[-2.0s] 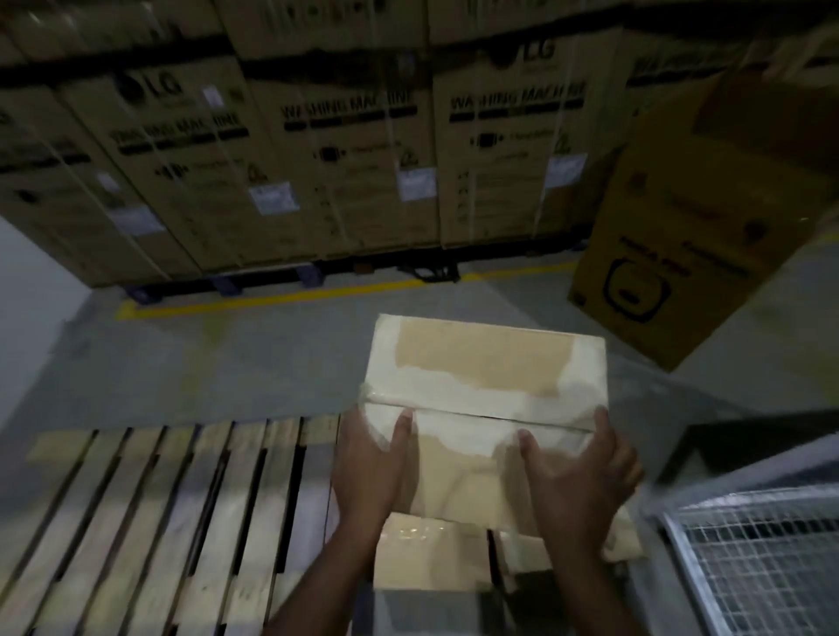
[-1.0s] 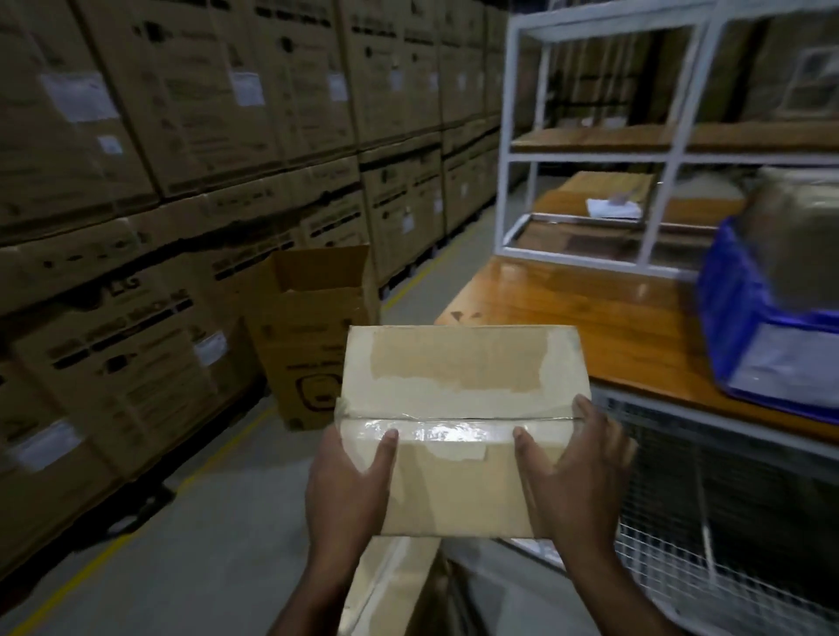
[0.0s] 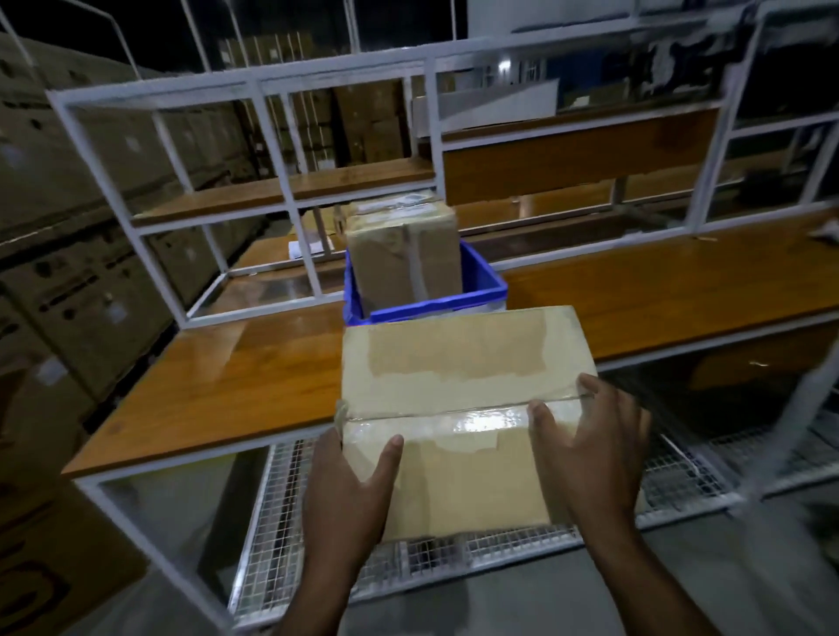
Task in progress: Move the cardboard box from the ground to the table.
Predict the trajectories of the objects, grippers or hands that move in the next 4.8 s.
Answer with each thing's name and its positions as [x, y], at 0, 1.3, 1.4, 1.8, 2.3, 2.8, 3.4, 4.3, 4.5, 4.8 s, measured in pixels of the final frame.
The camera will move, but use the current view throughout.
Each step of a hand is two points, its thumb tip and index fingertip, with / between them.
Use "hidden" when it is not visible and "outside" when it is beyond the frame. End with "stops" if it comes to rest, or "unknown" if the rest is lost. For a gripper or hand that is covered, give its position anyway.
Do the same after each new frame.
taped cardboard box with worn top: [469, 422] [626, 270] [619, 267] [608, 279] [597, 279] [591, 282] [593, 282] [597, 244] [597, 233] [592, 240]
left hand: [397, 433]/[353, 410] [593, 272]/[552, 261] [588, 270]/[552, 260] [583, 267]/[533, 263] [573, 263]/[532, 246] [570, 258]/[558, 246] [568, 257]/[527, 249] [570, 233]/[524, 208] [567, 226]/[519, 213] [553, 222]/[522, 221]
right hand: [535, 408]/[581, 379] [671, 263]/[694, 250] [659, 257]/[678, 245] [622, 250]/[635, 236] [598, 256]/[610, 231] [570, 258]/[557, 245] [591, 244]/[589, 237] [616, 212]/[643, 190] [630, 200]/[646, 200] [625, 212]/[642, 197]

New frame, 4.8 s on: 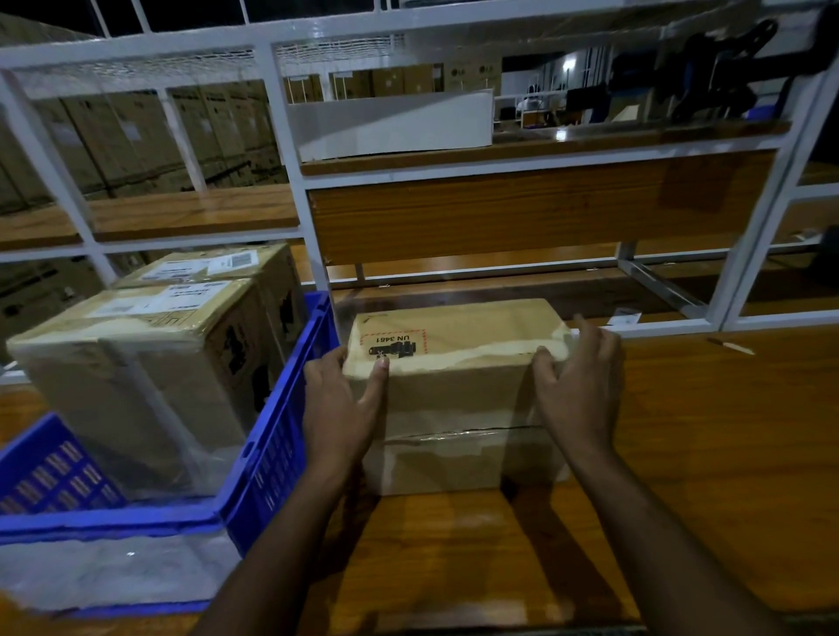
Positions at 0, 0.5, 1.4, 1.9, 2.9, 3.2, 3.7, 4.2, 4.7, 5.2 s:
taped cardboard box with worn top: [461, 396] [464, 393] [462, 394] [465, 396] [483, 450] [473, 449] [471, 441] stops
left hand: [384, 360]/[348, 341] [411, 350]/[400, 332] [415, 337]/[398, 309] [415, 336]/[376, 309] [434, 443]/[376, 378] [437, 463]/[390, 411] [433, 420]/[417, 410] [445, 404]/[433, 369] [439, 386]/[429, 344] [436, 380]/[406, 352]
right hand: [538, 349]/[576, 321] [486, 330]/[494, 346] [471, 324]/[502, 301] [474, 327]/[513, 294] [539, 369]/[573, 364] [544, 408]/[563, 412] [496, 412]/[499, 417] [480, 394]/[477, 377] [445, 385]/[448, 365] [464, 371]/[485, 349]

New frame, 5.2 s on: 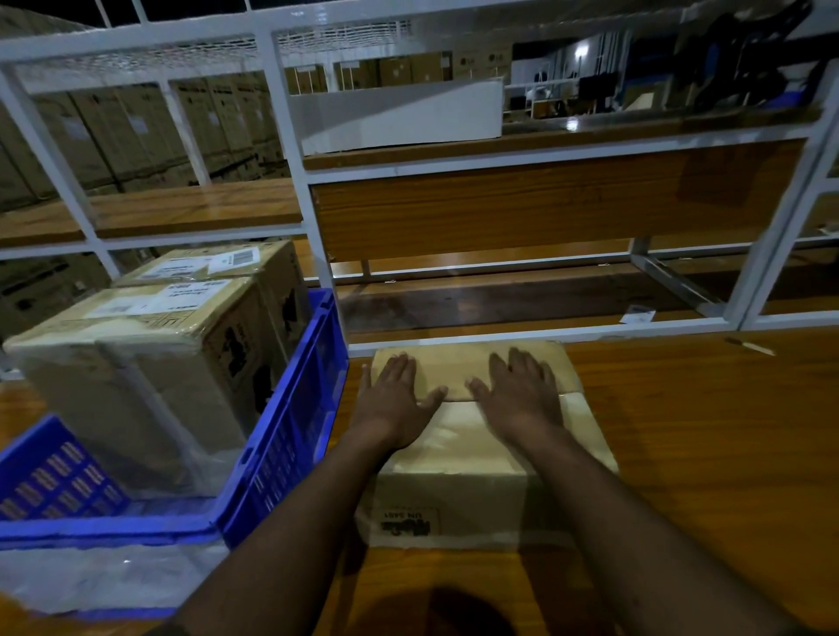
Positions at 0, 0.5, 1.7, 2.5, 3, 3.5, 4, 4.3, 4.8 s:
taped cardboard box with worn top: [477, 446] [474, 446] [465, 417] [468, 414] [471, 411] [471, 412] [470, 415] [469, 417] [466, 411]
left hand: [441, 383]/[410, 353] [430, 386]/[374, 363] [379, 374]/[342, 344] [442, 346]/[441, 322] [435, 337]/[431, 321] [422, 337]/[408, 315] [430, 338]/[411, 324] [442, 369]/[398, 321] [423, 351]/[385, 332]
right hand: [470, 374]/[492, 350] [492, 372]/[537, 347] [540, 364]/[567, 332] [443, 350]/[441, 342] [438, 340]/[442, 330] [474, 327]/[498, 315] [520, 321]/[539, 333] [562, 328]/[571, 336] [585, 345]/[579, 353]

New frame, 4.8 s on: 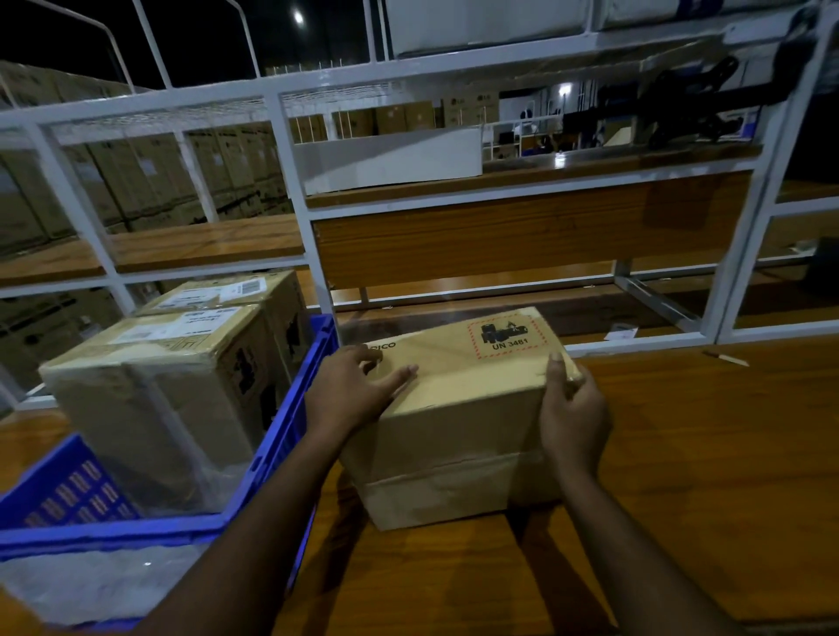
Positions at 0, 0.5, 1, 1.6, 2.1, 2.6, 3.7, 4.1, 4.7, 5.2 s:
taped cardboard box with worn top: [454, 417] [475, 388] [432, 401] [426, 397] [430, 398] [442, 383] [438, 371] [436, 370] [449, 365] [462, 423]
left hand: [414, 364]/[381, 350] [391, 362]/[399, 346] [346, 347]/[362, 336] [367, 341]/[375, 333] [375, 406]/[336, 370] [373, 429]/[373, 412] [426, 341]/[409, 304] [424, 342]/[388, 296] [398, 366]/[382, 340] [406, 371]/[365, 378]
right hand: [554, 354]/[552, 362] [398, 303]/[421, 288] [426, 322]/[440, 332] [451, 324]/[460, 324] [471, 385]/[530, 341] [495, 435]/[508, 432] [437, 326]/[446, 305] [437, 326]/[468, 286] [471, 336]/[544, 273] [396, 459]/[401, 442]

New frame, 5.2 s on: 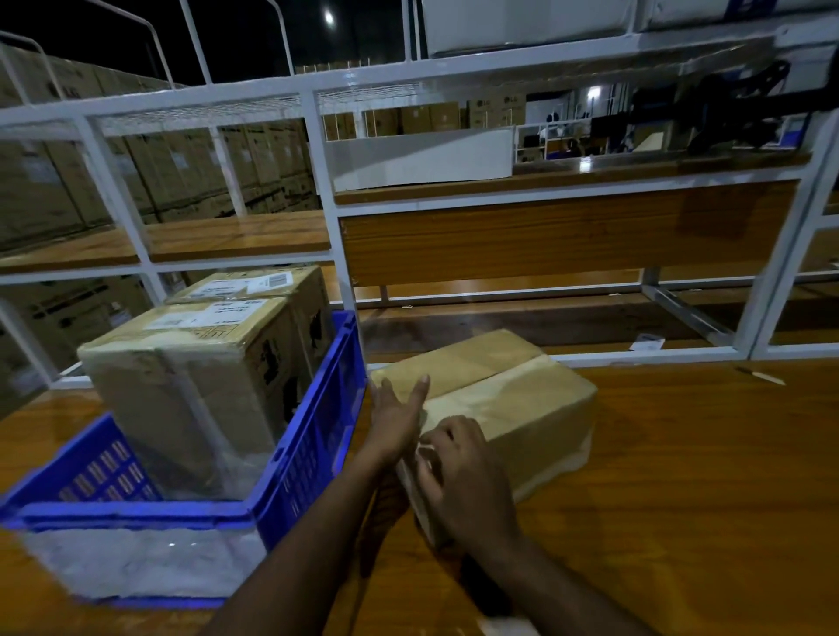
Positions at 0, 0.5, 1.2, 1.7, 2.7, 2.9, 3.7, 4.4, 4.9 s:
taped cardboard box with worn top: [485, 426] [481, 423] [447, 390] [447, 386] [456, 381] stops
left hand: [430, 371]/[386, 375] [468, 444]/[464, 410] [443, 427]/[436, 372] [446, 431]/[432, 371] [333, 519]/[295, 460] [237, 585]/[181, 528] unknown
right hand: [417, 458]/[422, 442] [509, 409]/[511, 402] [487, 424]/[493, 376] [477, 423]/[490, 371] [332, 487]/[332, 442] [241, 548]/[245, 492] outside outside outside

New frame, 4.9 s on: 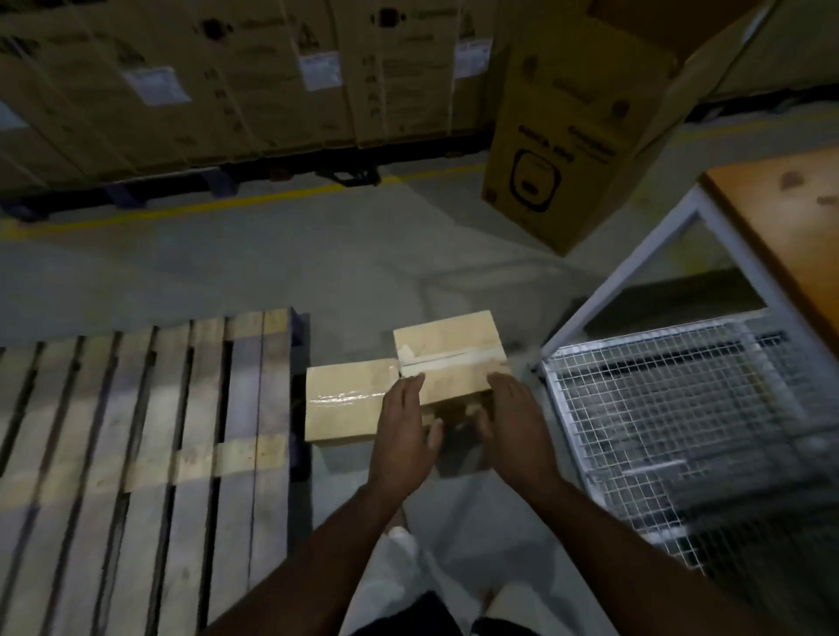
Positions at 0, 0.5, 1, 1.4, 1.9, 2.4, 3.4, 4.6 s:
cardboard box with peeling tape: [451, 358] [451, 358] [451, 362] [449, 364] [463, 302] [515, 221] outside hidden
left hand: [439, 421]/[422, 377] [428, 361]/[413, 336] [428, 365]/[408, 354] [426, 364]/[397, 357] [431, 292]/[396, 283] [452, 182]/[415, 164] outside unknown
right hand: [480, 411]/[490, 385] [472, 344]/[482, 329] [481, 348]/[494, 338] [475, 353]/[496, 338] [491, 297]/[522, 283] [563, 226]/[620, 206] unknown

